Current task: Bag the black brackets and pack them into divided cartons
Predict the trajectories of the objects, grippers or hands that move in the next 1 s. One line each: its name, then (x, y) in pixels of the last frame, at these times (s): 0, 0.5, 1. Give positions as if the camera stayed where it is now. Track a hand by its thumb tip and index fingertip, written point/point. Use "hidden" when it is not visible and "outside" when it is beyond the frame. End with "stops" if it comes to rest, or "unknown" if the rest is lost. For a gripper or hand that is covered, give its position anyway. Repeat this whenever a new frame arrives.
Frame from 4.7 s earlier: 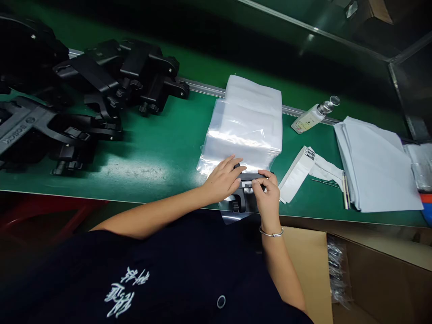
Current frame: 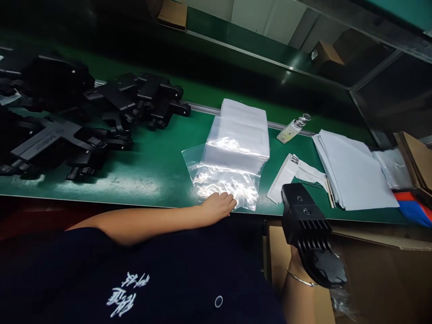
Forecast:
black plastic bracket: hidden (290, 226) (274, 227)
left hand: (229, 215)/(229, 207) (203, 195)/(206, 195) (203, 196)/(200, 199)

